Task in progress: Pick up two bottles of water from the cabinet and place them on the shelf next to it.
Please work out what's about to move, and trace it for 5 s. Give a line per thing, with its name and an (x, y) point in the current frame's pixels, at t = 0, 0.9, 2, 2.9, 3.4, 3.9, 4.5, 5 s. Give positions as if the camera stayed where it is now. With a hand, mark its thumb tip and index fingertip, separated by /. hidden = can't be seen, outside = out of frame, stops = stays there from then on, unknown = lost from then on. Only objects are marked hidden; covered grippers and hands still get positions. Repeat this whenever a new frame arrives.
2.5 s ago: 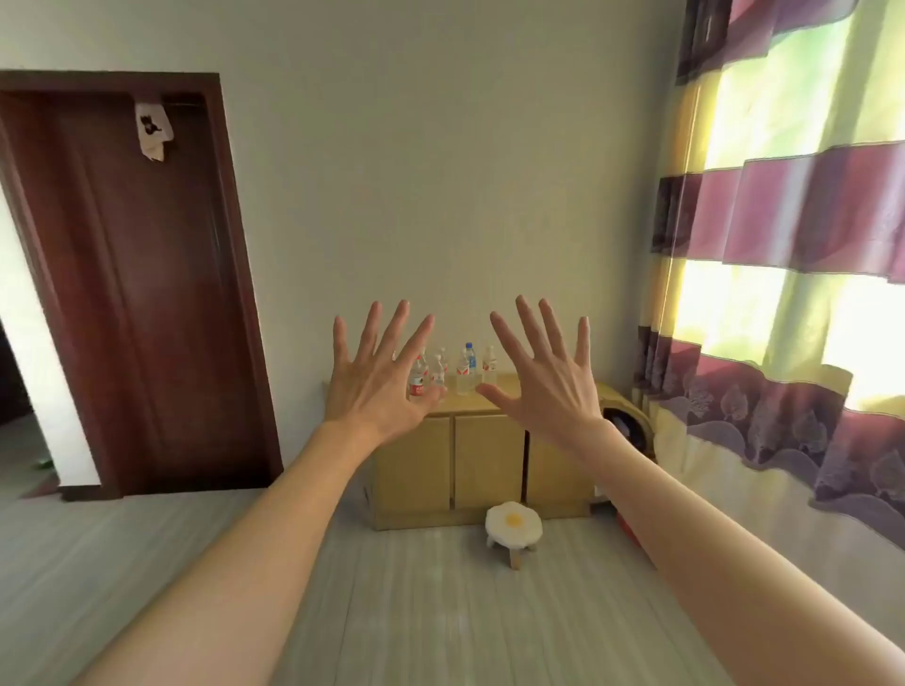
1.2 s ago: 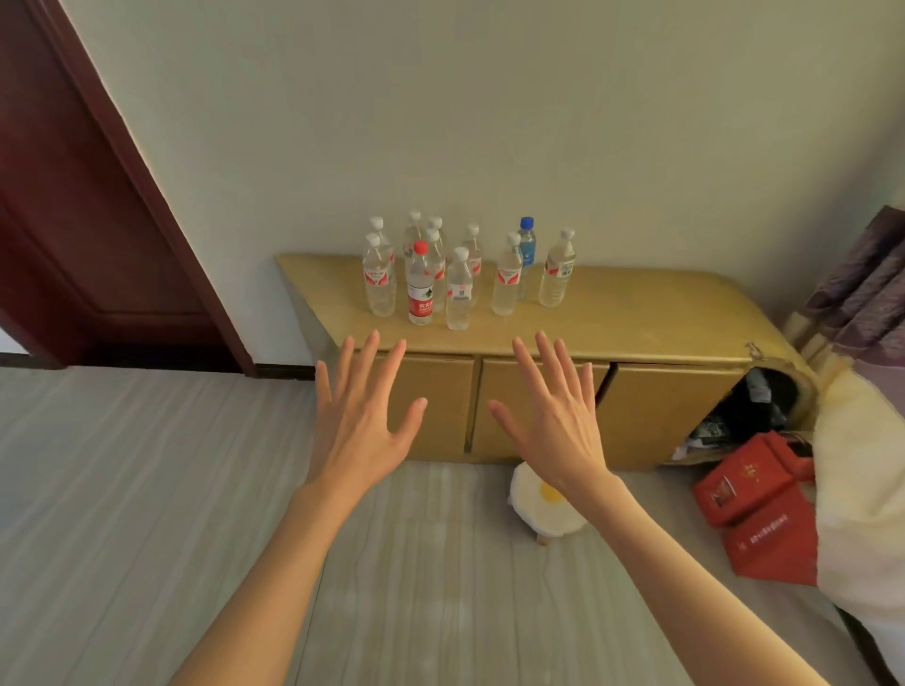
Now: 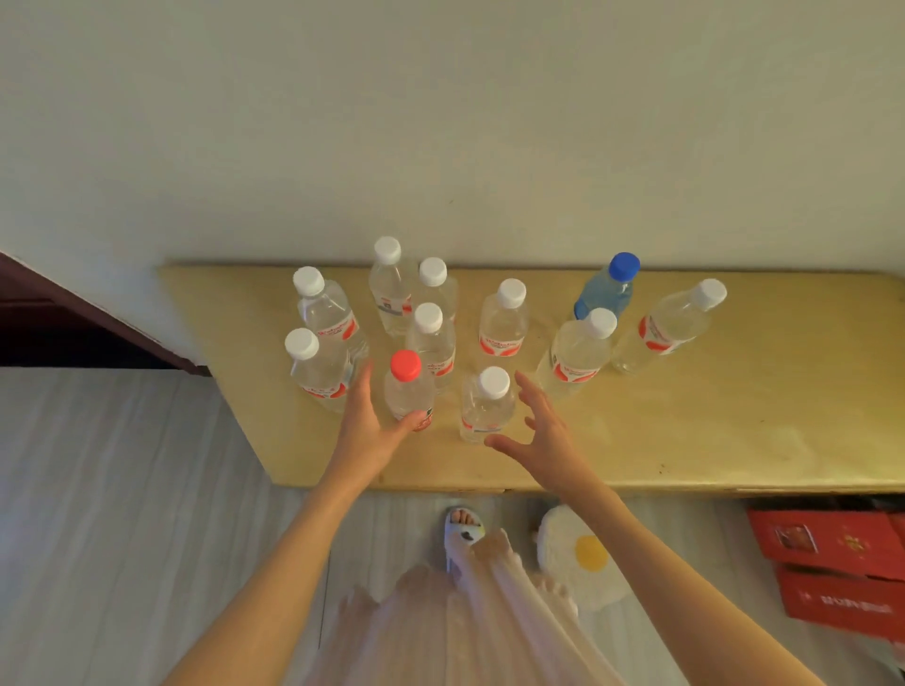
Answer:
red-capped water bottle: (410, 393) (432, 385) hidden hidden hidden hidden hidden hidden
white-capped water bottle: (486, 406) (532, 430) hidden hidden hidden hidden hidden hidden
left hand: (429, 412)/(373, 360) (450, 395)/(442, 333) unknown
right hand: (481, 440)/(512, 375) (506, 428)/(561, 382) unknown

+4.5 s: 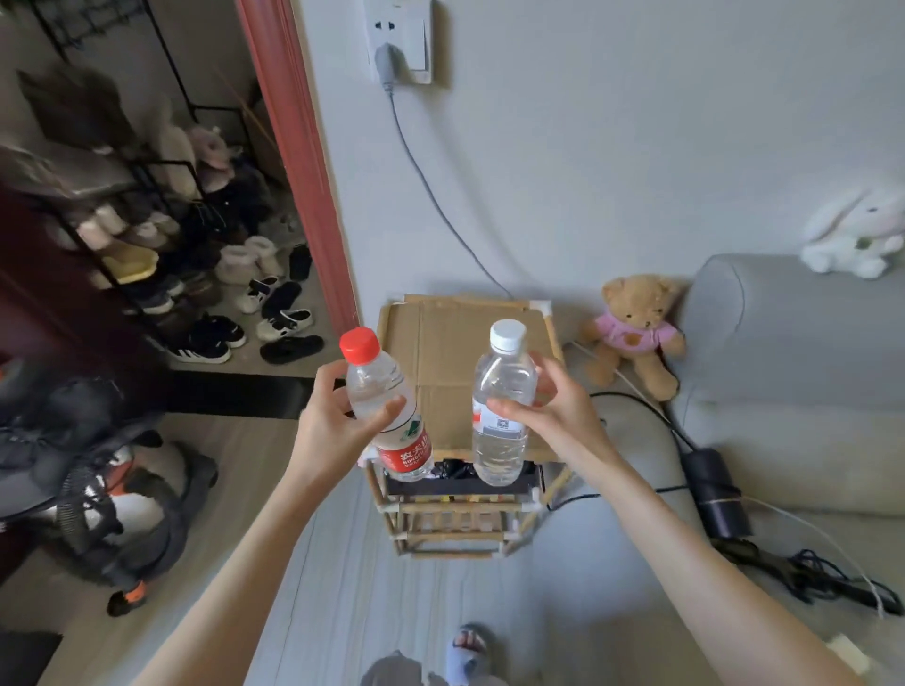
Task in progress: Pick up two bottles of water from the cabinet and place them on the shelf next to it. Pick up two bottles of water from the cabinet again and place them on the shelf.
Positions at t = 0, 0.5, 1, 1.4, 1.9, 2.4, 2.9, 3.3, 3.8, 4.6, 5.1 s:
red-capped water bottle: (387, 410) (399, 276) (414, 259) (418, 266) (419, 262) (417, 261) (416, 259) (419, 260) (418, 262) stops
white-capped water bottle: (502, 405) (459, 292) (455, 275) (458, 275) (457, 276) (456, 273) stops
left hand: (400, 401)/(365, 368) (413, 266)/(387, 241) (427, 250)/(403, 227) (421, 270)/(409, 235) (428, 253)/(411, 231) (424, 246)/(409, 226) (424, 239)/(409, 221) (423, 242)/(414, 221) (416, 242)/(419, 218) (415, 244)/(413, 219) (412, 273)/(385, 232)
right hand: (489, 404)/(508, 359) (449, 275)/(463, 248) (444, 260)/(456, 225) (449, 262)/(459, 224) (454, 250)/(454, 227) (453, 231)/(452, 214) (440, 229)/(462, 222) (450, 231)/(454, 224) (452, 232)/(451, 223) (451, 230)/(459, 213) (443, 265)/(446, 228)

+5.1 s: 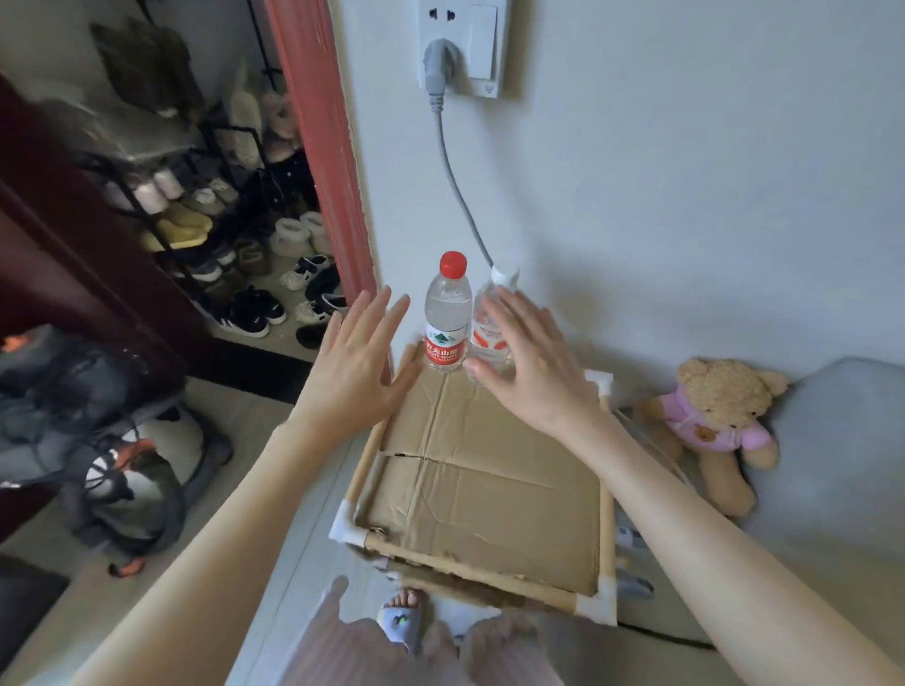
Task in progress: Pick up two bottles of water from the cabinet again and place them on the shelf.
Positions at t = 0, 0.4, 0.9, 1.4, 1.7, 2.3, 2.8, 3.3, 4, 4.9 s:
left hand: (424, 359)/(403, 293) outside unknown
right hand: (467, 355)/(485, 297) outside/(207, 664) unknown

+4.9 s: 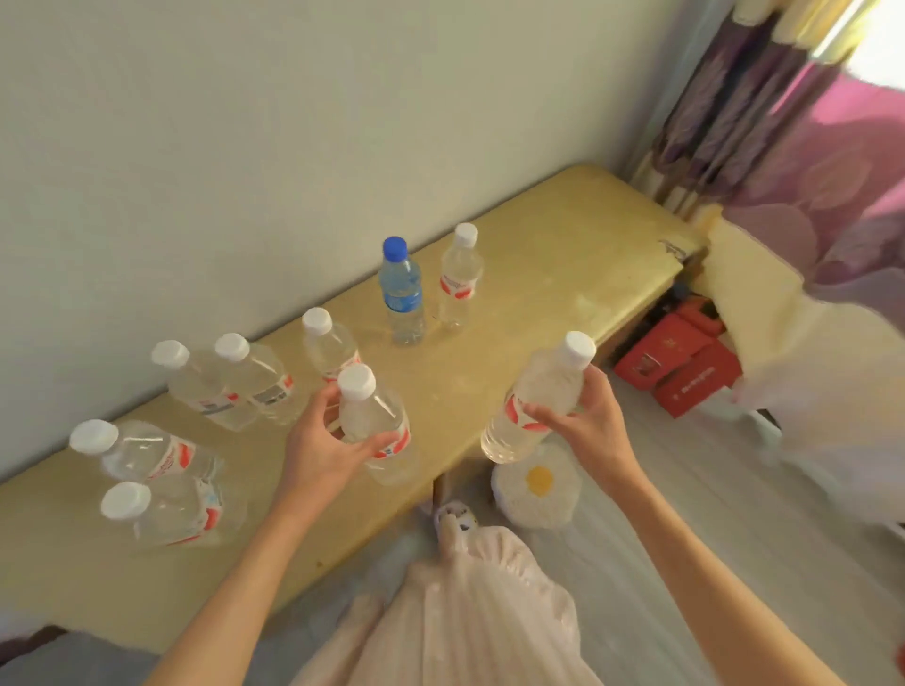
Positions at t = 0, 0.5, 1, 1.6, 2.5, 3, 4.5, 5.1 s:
white-capped water bottle: (376, 424) outside outside hidden hidden hidden hidden hidden
white-capped water bottle: (536, 400) outside hidden hidden hidden hidden hidden hidden
left hand: (400, 439)/(360, 386) outside unknown
right hand: (524, 408)/(558, 365) outside unknown

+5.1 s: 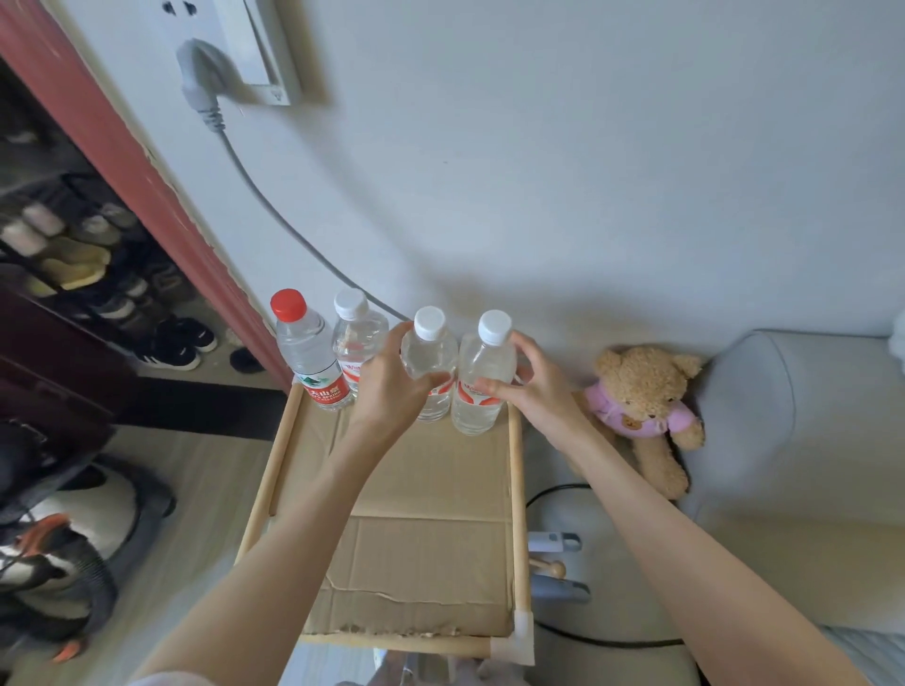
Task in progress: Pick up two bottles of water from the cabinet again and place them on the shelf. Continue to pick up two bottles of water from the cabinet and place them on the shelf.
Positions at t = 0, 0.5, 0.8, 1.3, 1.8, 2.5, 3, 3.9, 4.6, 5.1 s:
white-capped water bottle: (482, 375) (478, 371) (480, 369) (480, 371) (476, 366) (475, 362) (475, 360) (475, 358) (479, 345) (479, 345)
left hand: (450, 376)/(420, 325) (436, 341)/(407, 317) (432, 307)/(416, 282) (422, 302)/(413, 280) (419, 300)/(414, 286) (418, 299)/(414, 285) (417, 299)/(412, 278) (368, 303)/(355, 277) (330, 394)/(326, 340) outside
right hand: (473, 386)/(493, 337) (465, 382)/(483, 325) (467, 379)/(489, 321) (449, 329)/(491, 313) (466, 329)/(449, 309) (462, 328)/(468, 301) (462, 326)/(460, 289) (465, 326)/(479, 290) (407, 395)/(426, 343) outside

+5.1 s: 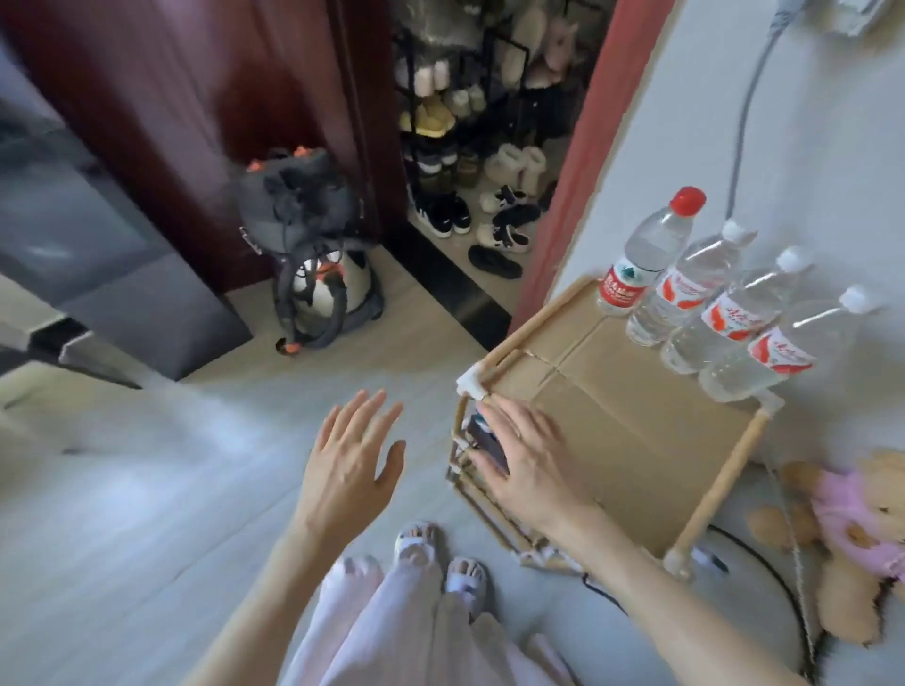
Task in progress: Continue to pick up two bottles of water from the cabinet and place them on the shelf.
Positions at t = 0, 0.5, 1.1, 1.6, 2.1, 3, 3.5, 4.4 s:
left hand: (401, 440)/(395, 413) outside outside unknown
right hand: (474, 451)/(480, 408) outside outside unknown

